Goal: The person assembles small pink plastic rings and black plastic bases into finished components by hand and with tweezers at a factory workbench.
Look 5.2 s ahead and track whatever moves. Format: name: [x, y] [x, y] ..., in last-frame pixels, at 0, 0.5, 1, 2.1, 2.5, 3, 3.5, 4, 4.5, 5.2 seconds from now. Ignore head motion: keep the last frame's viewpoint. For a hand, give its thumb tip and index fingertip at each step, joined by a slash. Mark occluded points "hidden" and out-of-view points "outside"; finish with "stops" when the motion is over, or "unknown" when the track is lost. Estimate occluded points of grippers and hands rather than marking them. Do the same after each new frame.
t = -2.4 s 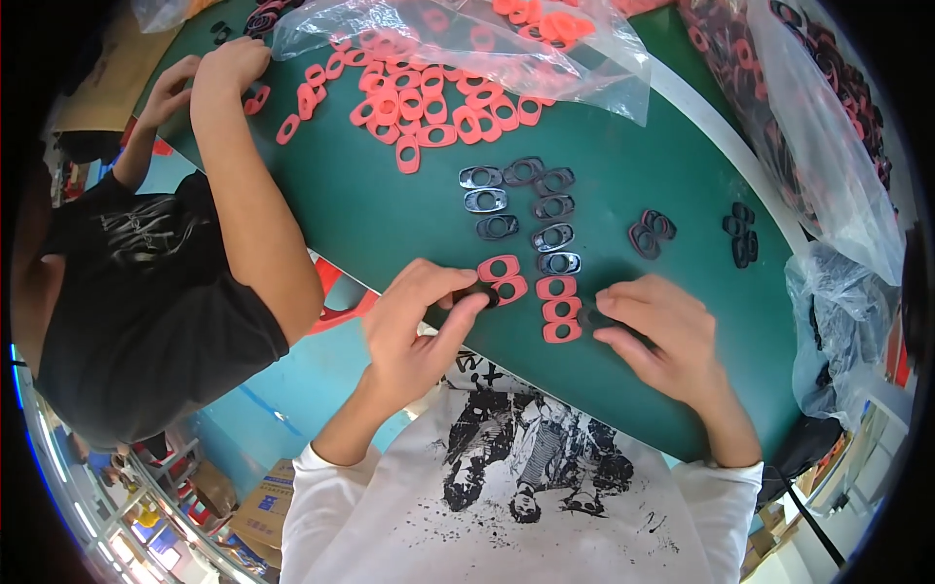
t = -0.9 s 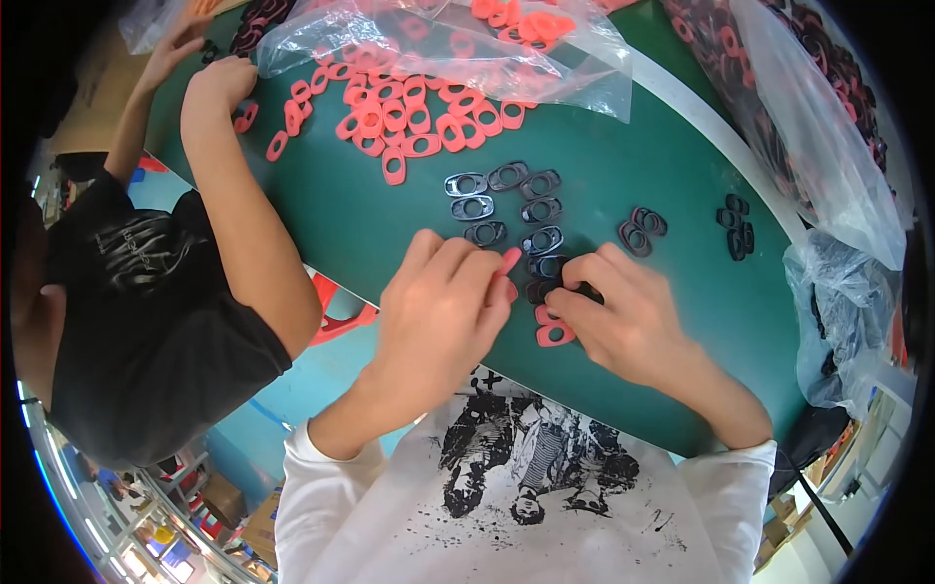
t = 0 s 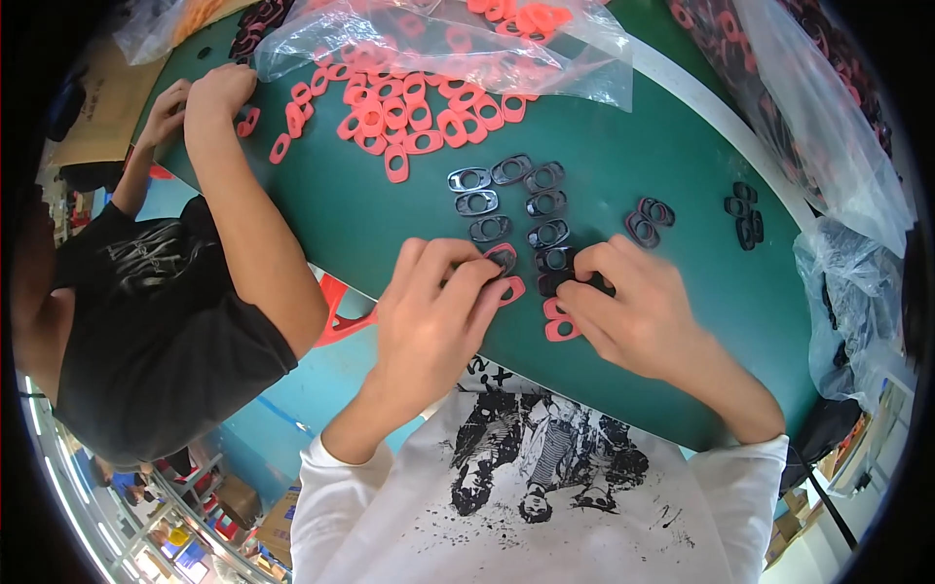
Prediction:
black plastic base: [500, 261] [493, 255] [455, 271] hidden hidden hidden hidden hidden hidden hidden
black plastic base: [555, 285] [555, 284] [580, 277] [560, 266] hidden hidden hidden hidden hidden hidden
black and pink component: [489, 228] [489, 228] [489, 228] [498, 224] [492, 254] hidden hidden hidden hidden hidden
black and pink component: [469, 180] [469, 180] [469, 180] [469, 180] [469, 180] [469, 180] [465, 187] [461, 194] [457, 192] [518, 195]
black and pink component: [511, 169] [511, 169] [511, 169] [511, 169] [511, 169] [511, 169] [511, 169] [511, 169] [511, 169] [533, 193]
black and pink component: [545, 177] [545, 177] [545, 177] [545, 177] [545, 177] [545, 173] hidden hidden hidden [630, 171]
left hand: [496, 285]/[490, 270] [470, 285]/[485, 270] [445, 289]/[441, 272] [482, 239]/[484, 225] [474, 285]/[479, 253] [464, 231]/[471, 197] [480, 214]/[483, 153] [466, 212]/[461, 159] [444, 181]/[454, 150] [524, 210]/[511, 190]
right hand: [578, 306]/[573, 295] [579, 310]/[569, 295] [605, 303]/[600, 288] [571, 286]/[564, 251] [570, 258]/[543, 220] [548, 273]/[516, 206] [515, 242]/[505, 172] [537, 217]/[513, 172] [555, 216]/[550, 180] [635, 121]/[591, 120]

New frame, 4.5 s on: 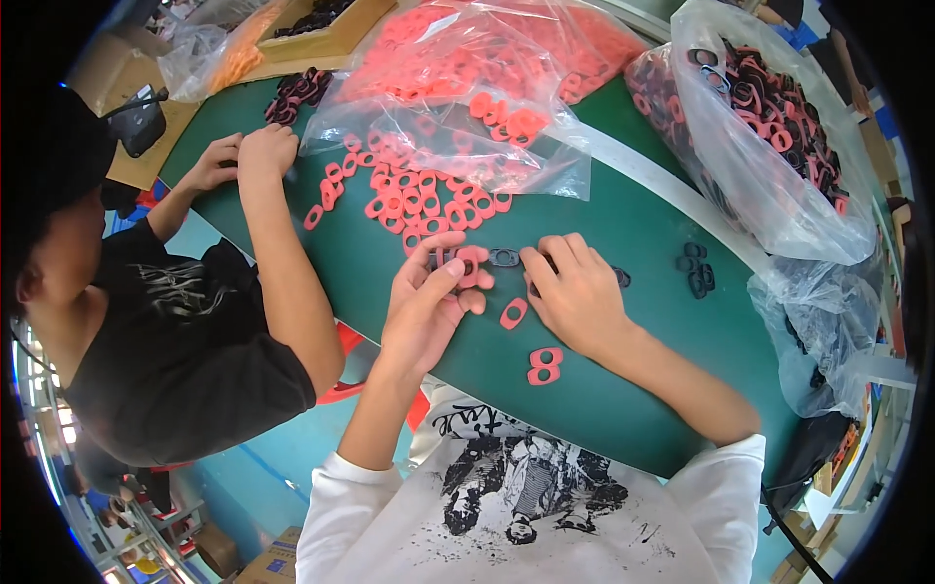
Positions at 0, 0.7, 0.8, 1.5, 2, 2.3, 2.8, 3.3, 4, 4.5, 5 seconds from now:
pink plastic ring: [513, 312] [513, 312] [513, 312] [513, 312] [513, 312] [513, 312] [527, 310] [516, 310] [531, 319] stops
black and pink component: [459, 267] [506, 270] [510, 269] hidden hidden hidden hidden hidden hidden hidden hidden
black and pink component: [504, 257] [517, 268] [531, 268] hidden hidden hidden hidden hidden hidden hidden hidden
black plastic base: hidden hidden hidden hidden hidden hidden hidden hidden hidden [649, 285] [624, 327]
left hand: [450, 258]/[457, 234] [510, 282]/[500, 266] [524, 278]/[516, 264] [825, 94]/[803, 46] [509, 343]/[514, 281] [498, 343]/[502, 294] [513, 312]/[522, 292] [527, 373]/[538, 359] [517, 335]/[536, 309] [528, 340]/[514, 317] [591, 345]/[612, 326]
right hand: [536, 287]/[531, 258] [593, 207]/[561, 209] [586, 213]/[562, 207] unknown

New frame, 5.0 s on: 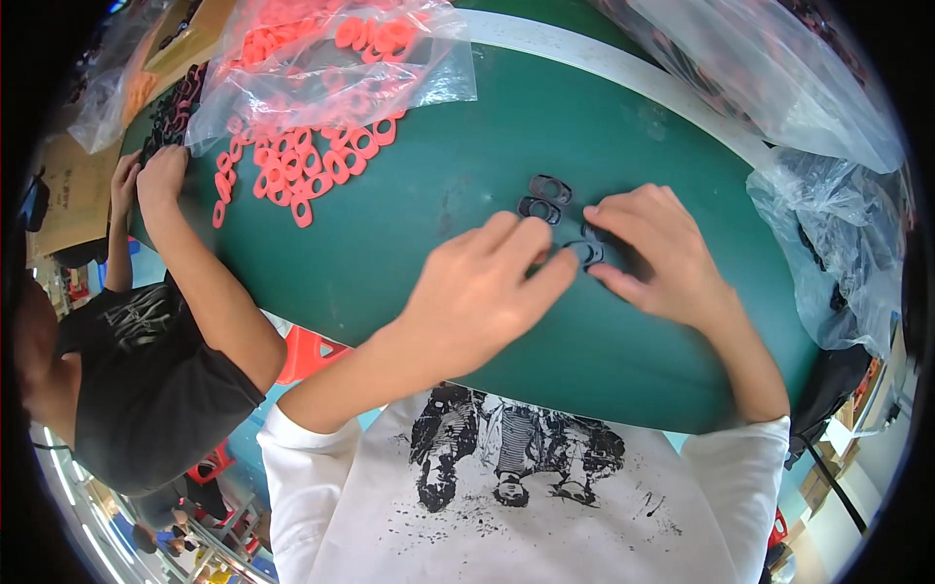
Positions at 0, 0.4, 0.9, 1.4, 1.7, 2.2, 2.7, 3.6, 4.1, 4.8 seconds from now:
black plastic base: [583, 253] [567, 279] [573, 292] [579, 306] [536, 293] [459, 270] [474, 265] [455, 253] [464, 253] [463, 245]
black plastic base: hidden hidden hidden hidden hidden hidden hidden [593, 271] [588, 271] [485, 304]
left hand: [541, 282]/[560, 257] [540, 305]/[550, 286] [547, 301]/[561, 272] [559, 312]/[570, 276] [545, 330]/[576, 299] [445, 293]/[445, 282] [459, 295]/[461, 277] [443, 270]/[445, 259] [445, 273]/[451, 260] [454, 266]/[452, 249]
right hand: [603, 270]/[590, 213] [593, 291]/[588, 248] [591, 285]/[587, 254] [597, 277]/[587, 251] [591, 283]/[581, 248] [593, 271]/[585, 249] [582, 284]/[576, 258] [578, 292]/[571, 267] [579, 288]/[562, 270] [507, 323]/[493, 311]

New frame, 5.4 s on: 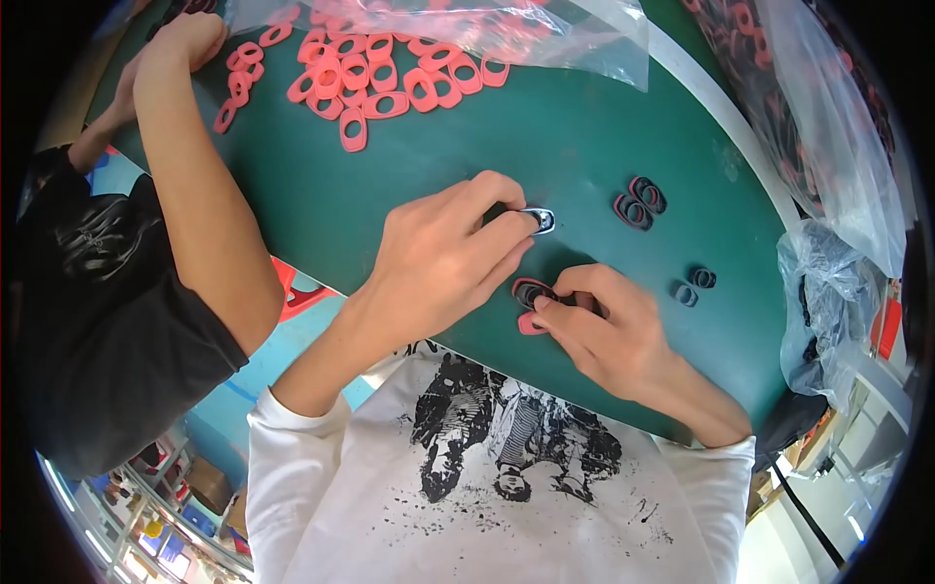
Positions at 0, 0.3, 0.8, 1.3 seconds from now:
black plastic base: [535, 295] [532, 285] [543, 284] [548, 276]
left hand: [514, 237]/[520, 227] [504, 313]/[529, 289] [523, 305]/[541, 277] [539, 298]/[541, 267]
right hand: [539, 319]/[542, 306] [534, 317]/[536, 296] [723, 293]/[728, 264] [687, 304]/[696, 276]

